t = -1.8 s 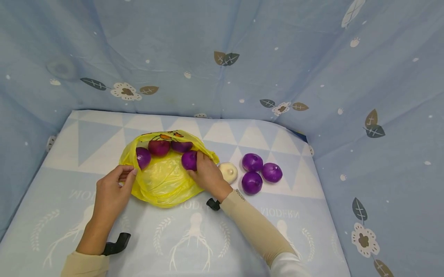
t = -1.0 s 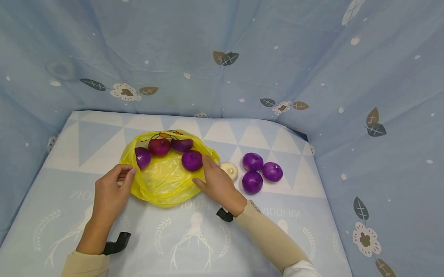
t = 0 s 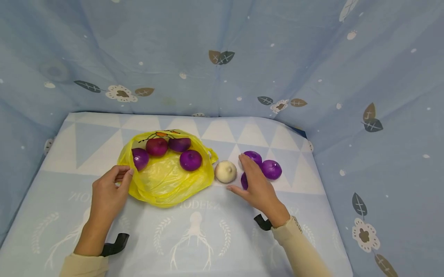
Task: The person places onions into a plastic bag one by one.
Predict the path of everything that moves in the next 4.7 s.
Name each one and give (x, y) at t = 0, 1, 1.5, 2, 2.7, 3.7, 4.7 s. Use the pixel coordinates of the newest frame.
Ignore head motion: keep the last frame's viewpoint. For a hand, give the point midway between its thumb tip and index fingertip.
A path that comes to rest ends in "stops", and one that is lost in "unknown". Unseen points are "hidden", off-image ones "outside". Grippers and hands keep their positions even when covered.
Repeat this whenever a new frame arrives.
purple onion: (271, 170) (270, 169) (270, 169) (271, 170) (271, 174) (274, 175) (246, 170)
right hand: (232, 172) (269, 167) (270, 168) (270, 169) (271, 173) (273, 175) (244, 172)

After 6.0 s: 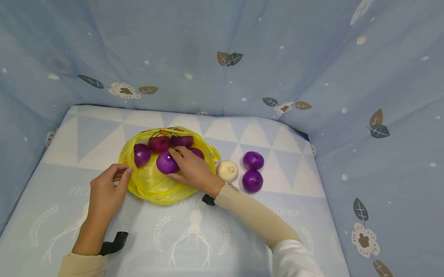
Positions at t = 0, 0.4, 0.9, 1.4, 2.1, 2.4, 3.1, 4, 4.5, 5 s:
purple onion: (253, 181) (253, 181) (253, 181) (253, 181) (253, 181) (253, 181) (253, 181) (253, 183) (252, 184) (242, 181)
right hand: (166, 163) (168, 161) (169, 160) (169, 160) (192, 172) (219, 173) (253, 181) (251, 183) (250, 185) (240, 182)

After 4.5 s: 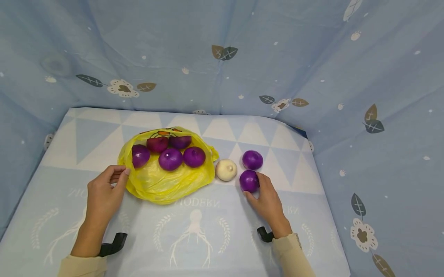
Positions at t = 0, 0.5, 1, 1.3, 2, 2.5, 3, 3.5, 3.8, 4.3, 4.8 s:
purple onion: (249, 181) (238, 177) (215, 175) (201, 175) (193, 176) (194, 177) stops
right hand: (249, 183) (239, 180) (215, 176) (202, 176) (192, 177) (193, 177) (194, 178) (195, 178) (196, 177) (196, 178) (201, 180)

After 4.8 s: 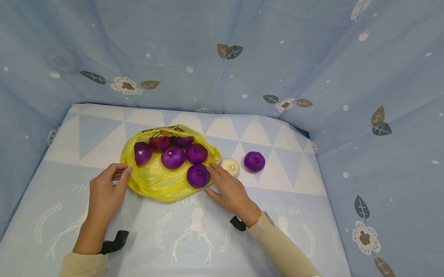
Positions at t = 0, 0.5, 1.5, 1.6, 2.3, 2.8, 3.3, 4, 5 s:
white onion: (230, 168) (230, 168) (230, 168) (230, 168) (227, 168) (227, 168) (227, 168) (226, 170) (220, 170)
right hand: (203, 179) (210, 179) (224, 172) (225, 172) (225, 170) (226, 169) (226, 169) (226, 171) (219, 171)

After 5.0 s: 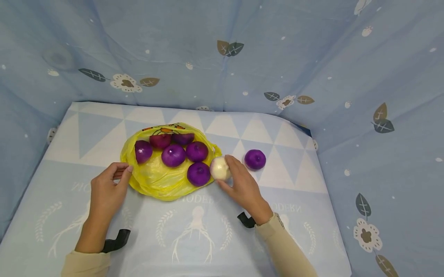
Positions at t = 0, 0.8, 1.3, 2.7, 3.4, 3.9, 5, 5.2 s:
white onion: (221, 168) (199, 168) (183, 169) (152, 168) stops
right hand: (219, 169) (198, 170) (182, 171) (153, 167) (151, 169) (151, 170) (164, 178) (174, 177)

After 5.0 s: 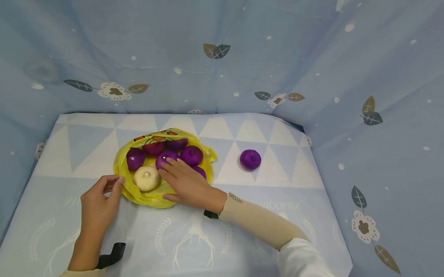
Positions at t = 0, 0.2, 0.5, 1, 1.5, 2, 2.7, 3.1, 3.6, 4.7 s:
purple onion: (250, 159) (250, 159) (250, 159) (250, 159) (250, 159) (250, 160) (249, 160) (248, 160) (241, 161) (182, 179)
right hand: (159, 185) (169, 184) (183, 178) (224, 157) (242, 155) (246, 158) (247, 159) (246, 160) (239, 162) (180, 180)

